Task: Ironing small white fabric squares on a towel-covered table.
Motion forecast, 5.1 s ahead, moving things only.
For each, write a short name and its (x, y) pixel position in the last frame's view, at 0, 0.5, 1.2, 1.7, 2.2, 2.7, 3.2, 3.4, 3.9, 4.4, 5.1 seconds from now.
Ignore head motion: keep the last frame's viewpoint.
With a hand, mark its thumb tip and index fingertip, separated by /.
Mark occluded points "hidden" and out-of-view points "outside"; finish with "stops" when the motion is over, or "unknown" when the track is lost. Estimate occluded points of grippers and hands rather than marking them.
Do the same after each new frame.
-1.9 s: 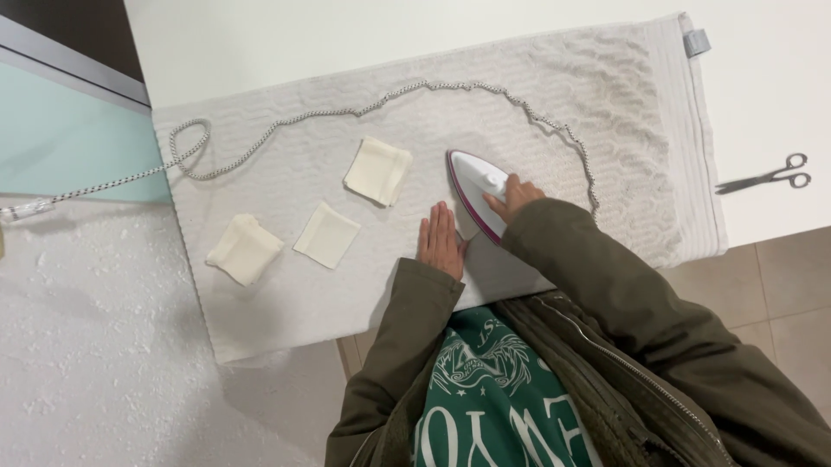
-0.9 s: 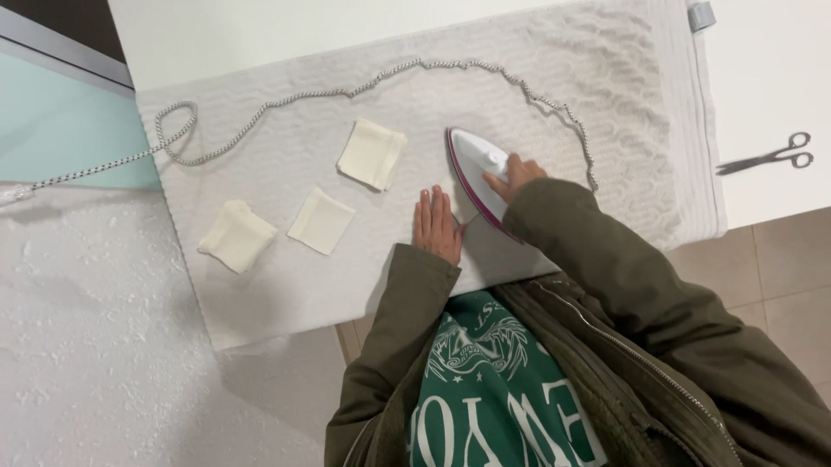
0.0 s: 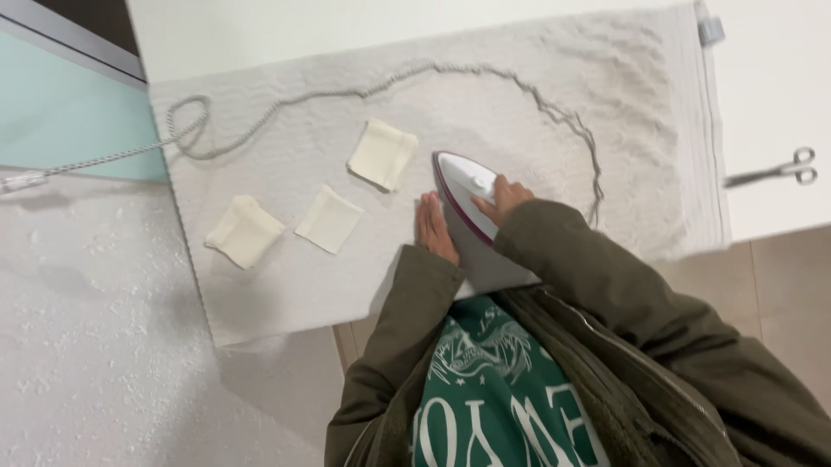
white and purple iron: (471, 195) (468, 192) (491, 192) (496, 184) (524, 176) (523, 173) (520, 173) (521, 176) (525, 171) (522, 175) (482, 199)
small white fabric square: (469, 209) (469, 209) (469, 209) (469, 209) (474, 203) (384, 152) (371, 162) stops
small white fabric square: (330, 219) (330, 219) (330, 219) (330, 219) (330, 219) (330, 219) (330, 219) (330, 219) (317, 204) (341, 202) (448, 203)
left hand: (447, 224)/(432, 196) (457, 228)/(437, 199) (445, 238)/(455, 201) (440, 234)/(448, 197) (457, 197)/(445, 190) (365, 155)/(362, 138) (355, 157)/(353, 136) (396, 169)/(385, 139) (322, 201)/(307, 184) (350, 204)/(338, 191) (437, 204)/(434, 183)
right hand: (472, 199)/(498, 187) (470, 196)/(497, 189) (492, 195)/(519, 191) (497, 186)/(524, 180) (526, 174)/(554, 169) (524, 171)/(553, 168) (521, 171)/(550, 169) (523, 174)/(551, 172) (525, 168)/(555, 168) (525, 173)/(554, 169) (483, 204)/(507, 191)

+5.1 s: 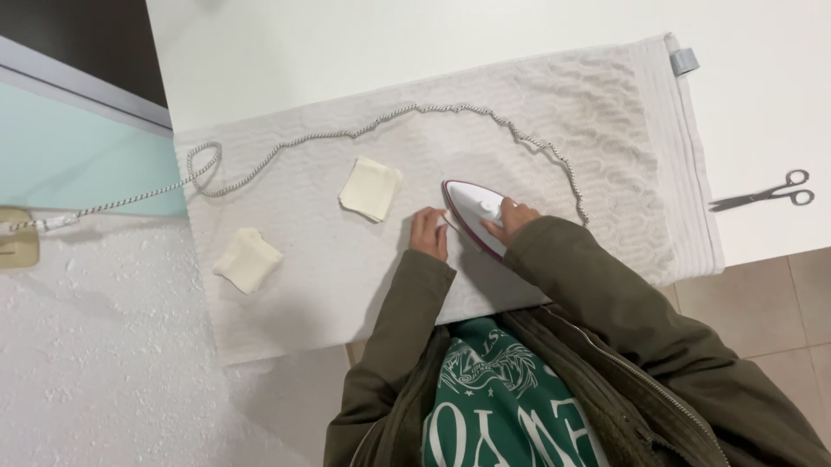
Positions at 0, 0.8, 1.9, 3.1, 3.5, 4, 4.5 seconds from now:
white and purple iron: (482, 218) (479, 206) (484, 192) (496, 192) (491, 208) (472, 213) (473, 218)
small white fabric square: (448, 223) hidden (471, 225) stops
left hand: (439, 225)/(435, 205) (451, 243)/(457, 224) (460, 250)/(474, 236) (461, 247)/(472, 236) (440, 240)/(447, 224) stops
right hand: (483, 223)/(506, 209) (481, 209)/(507, 201) (484, 194)/(511, 187) (498, 193)/(527, 186) (494, 214)/(517, 209) (472, 218)/(498, 209) (476, 222)/(502, 212)

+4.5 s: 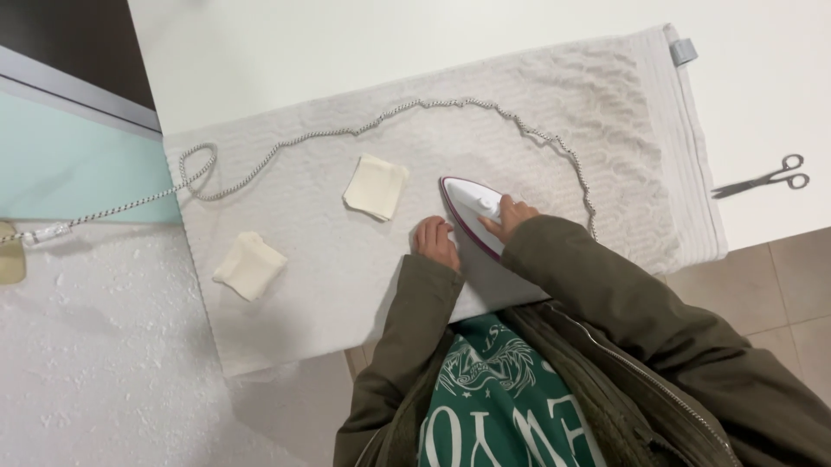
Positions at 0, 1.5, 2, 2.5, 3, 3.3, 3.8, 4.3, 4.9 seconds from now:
white and purple iron: (478, 215) (493, 200) (501, 197) (528, 189) (540, 194) (539, 186) (480, 219) (468, 223) (471, 228)
small white fabric square: (478, 223) (478, 223) (478, 223) (486, 206) (497, 197) (493, 217) (477, 247) stops
left hand: (446, 238)/(449, 225) (457, 240)/(464, 220) (455, 239)/(463, 217) (456, 213)/(459, 201) (471, 197)/(464, 190) (469, 246)/(476, 235) (463, 270)/(463, 255) (460, 267)/(451, 267) (457, 263)/(450, 265)
right hand: (481, 220)/(507, 209) (494, 202)/(522, 192) (502, 196)/(529, 191) (528, 189)/(558, 186) (541, 196)/(569, 188) (540, 197)/(570, 187) (480, 228)/(503, 212) (469, 233)/(492, 216) (471, 241)/(494, 223)

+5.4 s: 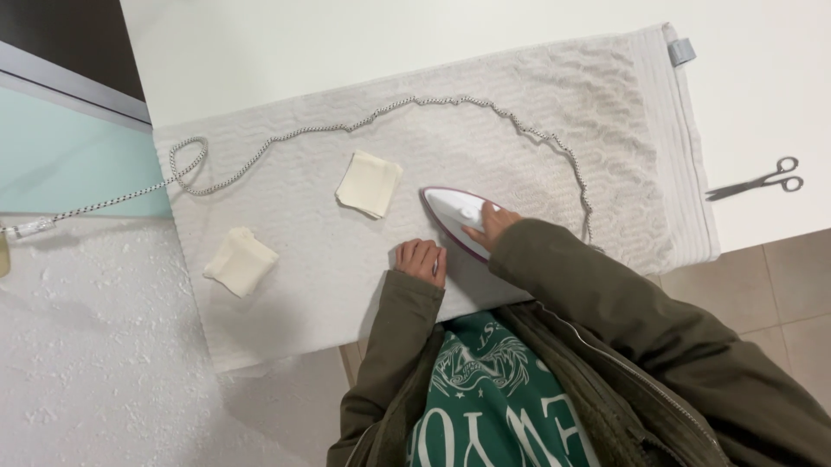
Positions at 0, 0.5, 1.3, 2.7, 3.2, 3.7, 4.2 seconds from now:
white and purple iron: (466, 219) (474, 205) (508, 175) (514, 184) (520, 181) (518, 181) (510, 183)
small white fabric square: (462, 234) (462, 234) (455, 222) (349, 193) stops
small white fabric square: (240, 262) (240, 262) (240, 262) (240, 262) (240, 262) (234, 259) (407, 221)
left hand: (444, 251)/(439, 251) (450, 231)/(437, 220) (450, 217)/(441, 215) (341, 192)/(333, 187) (298, 212)/(283, 199) (254, 268)/(242, 255) (381, 221)/(389, 224)
right hand: (464, 229)/(488, 216) (478, 211)/(504, 200) (509, 173)/(538, 168) (512, 180)/(542, 172) (518, 176)/(548, 169) (516, 176)/(546, 168) (510, 177)/(543, 177)

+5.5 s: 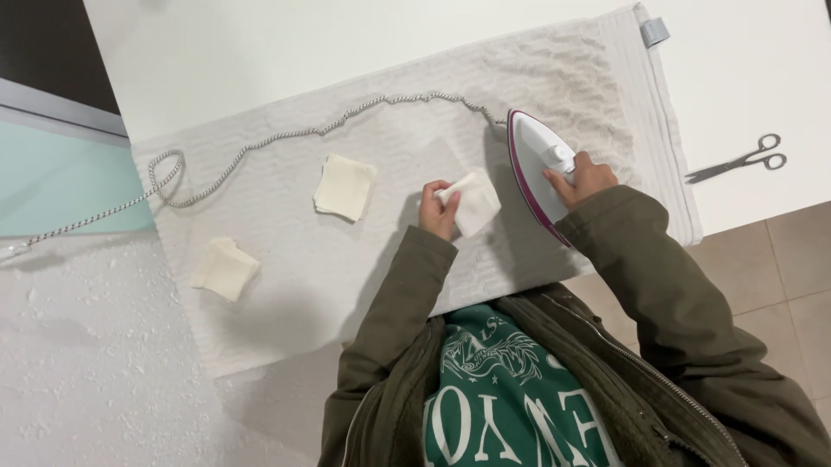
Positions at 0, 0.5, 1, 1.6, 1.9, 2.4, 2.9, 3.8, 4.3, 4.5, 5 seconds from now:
white and purple iron: (543, 169) (457, 211) (448, 214) (450, 214) (450, 214) (451, 206) (459, 195) (465, 189) (470, 196) (461, 202) (452, 202)
small white fabric square: (471, 202) (424, 234) (402, 227) hidden hidden hidden (435, 233) stops
left hand: (457, 194)/(450, 185) (418, 218)/(404, 204) (412, 221)/(404, 211) (406, 234)/(404, 232) (408, 234)/(407, 231) (416, 234)/(412, 223) (451, 251)/(442, 230) (449, 257)/(459, 243) (450, 258)/(457, 245) (443, 254)/(449, 239) (430, 245)/(433, 235)
right hand: (545, 172)/(576, 171) (463, 219)/(485, 209) (453, 225)/(475, 206) (452, 224)/(475, 210) (451, 223)/(475, 209) (456, 216)/(481, 205) (461, 201)/(487, 191) (467, 193)/(494, 180) (470, 199)/(494, 183) (462, 202)/(487, 186) (456, 211)/(482, 198)

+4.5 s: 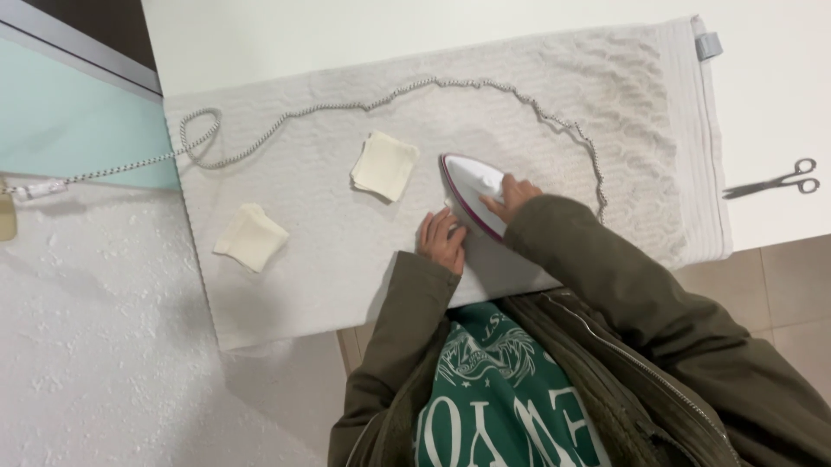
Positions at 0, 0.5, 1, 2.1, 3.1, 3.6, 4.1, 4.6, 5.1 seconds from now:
left hand: (457, 245)/(464, 230) (445, 234)/(449, 225) (448, 237)/(450, 226) (451, 236)/(464, 216) (450, 235)/(463, 216) (445, 233)/(446, 217) (446, 232)/(448, 215) (443, 234)/(448, 208) (448, 241)/(455, 211)

